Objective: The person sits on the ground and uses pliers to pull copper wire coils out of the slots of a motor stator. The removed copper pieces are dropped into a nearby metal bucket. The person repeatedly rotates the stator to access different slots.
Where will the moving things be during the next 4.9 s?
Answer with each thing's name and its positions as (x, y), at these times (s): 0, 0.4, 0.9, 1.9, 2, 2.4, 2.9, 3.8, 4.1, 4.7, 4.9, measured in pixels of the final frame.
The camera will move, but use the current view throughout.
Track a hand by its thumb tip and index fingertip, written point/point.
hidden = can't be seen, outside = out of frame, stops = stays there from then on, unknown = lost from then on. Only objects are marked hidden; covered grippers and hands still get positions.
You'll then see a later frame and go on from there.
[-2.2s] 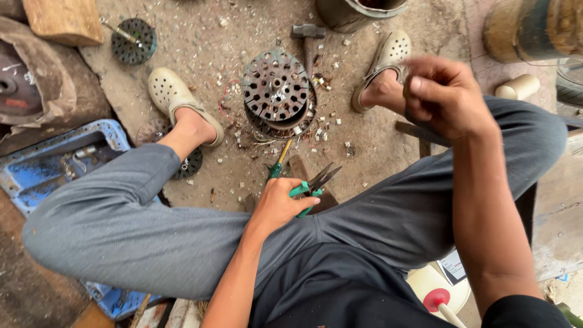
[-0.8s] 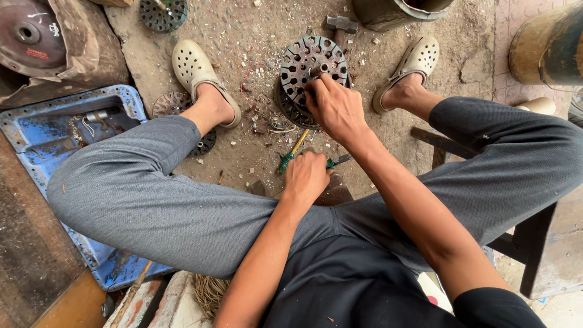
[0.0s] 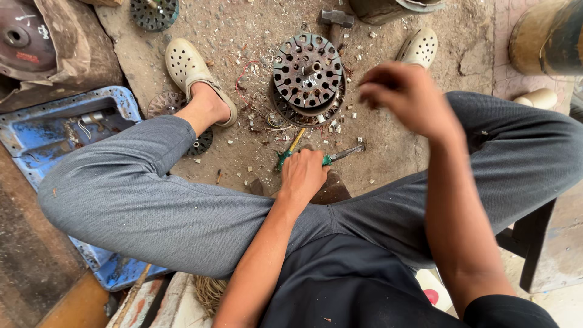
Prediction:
green-handled needle-nose pliers: (330, 159) (354, 151) (366, 137) (355, 116) (353, 117) (347, 134) (349, 128) (333, 127) (366, 130) (344, 144) (348, 139)
left hand: (328, 166)/(318, 162) (353, 157)/(353, 162) (364, 154)/(346, 156) (286, 110)/(325, 31) (290, 109)/(326, 30) (290, 107)/(324, 30) (288, 107)/(325, 31) (299, 112)/(322, 29) (300, 109)/(323, 28) (308, 74)/(326, 67) (313, 74)/(325, 66)
right hand: (364, 90)/(363, 83) (374, 145)/(369, 122) (362, 157)/(346, 142) (365, 135)/(339, 101) (360, 134)/(336, 100) (337, 150)/(340, 108) (349, 140)/(350, 109) (322, 148)/(330, 105) (347, 145)/(378, 113) (336, 166)/(346, 123) (342, 161)/(353, 115)

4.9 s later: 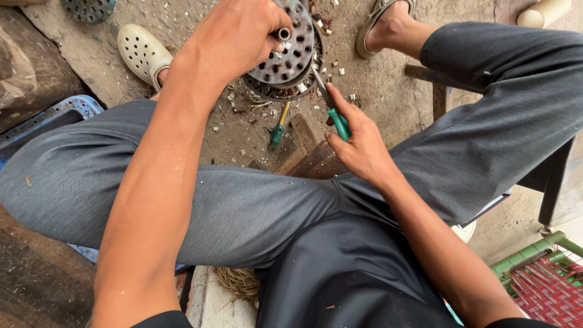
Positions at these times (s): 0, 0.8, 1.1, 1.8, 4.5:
green-handled needle-nose pliers: (332, 111) (332, 62) (324, 49) (336, 37) (349, 97)
left hand: (276, 42)/(288, 28) (276, 97)/(267, 1) (278, 101)/outside (273, 100)/(264, 3) unknown
right hand: (330, 137)/(333, 82) (344, 83)/(317, 48) (342, 64)/(305, 42) (357, 52)/(312, 44) (342, 112)/(351, 65)

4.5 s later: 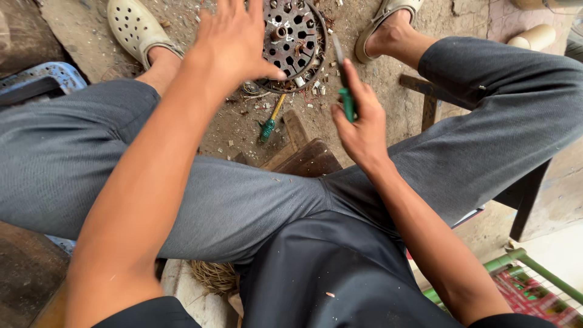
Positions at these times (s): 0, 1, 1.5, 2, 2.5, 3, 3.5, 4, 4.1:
green-handled needle-nose pliers: (346, 92) (368, 96) (373, 85) (408, 85) (411, 83) (466, 79) outside (430, 20) (438, 23)
small copper wire scrap: (299, 47) hidden hidden (363, 80) (368, 89) hidden hidden hidden hidden
right hand: (338, 107)/(351, 59) (353, 118)/(375, 65) (357, 110)/(380, 56) (381, 96)/(386, 70) (380, 91)/(392, 72) (436, 77)/(450, 58) outside (392, 64)/(429, 17) (388, 67)/(445, 10)

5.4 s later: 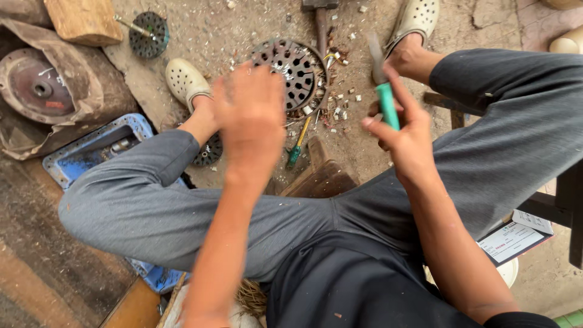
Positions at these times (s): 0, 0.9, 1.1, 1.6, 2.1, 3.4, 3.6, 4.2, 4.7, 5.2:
green-handled needle-nose pliers: (383, 88) (444, 97) outside (417, 70) (371, 60) (390, 203) (327, 156) (373, 131) (369, 104) (377, 182)
slotted metal motor stator with shaft: (281, 75) (275, 62) (279, 63) (291, 85) (304, 102) (283, 85) (277, 81) (279, 130) (295, 140) (284, 87)
left hand: (268, 96)/(267, 74) (273, 90)/(271, 65) (284, 106)/(283, 78) (282, 112)/(284, 77) (285, 127)/(291, 99) (292, 78)/(256, 75) (288, 75)/(252, 77) (294, 100)/(262, 98) (298, 102)/(267, 100) (294, 87)/(264, 94)
right hand: (361, 126)/(381, 71) (405, 131)/(424, 103) (442, 115)/(475, 89) (405, 108)/(428, 82) (419, 70)/(421, 30) (353, 194)/(375, 172) (329, 195)/(344, 172) (395, 150)/(422, 140) (426, 107)/(447, 92) (339, 185)/(357, 164)

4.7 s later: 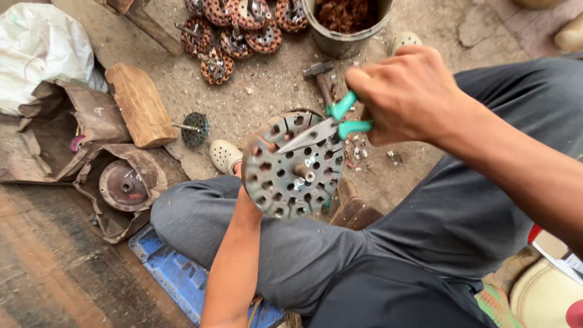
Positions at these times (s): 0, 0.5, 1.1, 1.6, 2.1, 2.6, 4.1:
green-handled needle-nose pliers: (333, 125) (370, 184) (359, 203) (395, 131) (365, 131) (361, 126) (317, 183)
slotted metal motor stator with shaft: (294, 165) (277, 131) (280, 135) (289, 131) (280, 127) (290, 131) (292, 131)
left hand: (291, 139)/(272, 145) (285, 131)/(268, 141) (269, 125)/(258, 137) (267, 136)/(270, 138) (276, 151)/(270, 143) (285, 151)/(283, 143) (251, 110)/(233, 105)
right hand: (374, 115)/(379, 101) (341, 193)/(351, 174) (314, 224)/(329, 208) (366, 169)/(379, 159) (356, 165)/(362, 154) (347, 159)/(353, 147) (311, 195)/(318, 187)

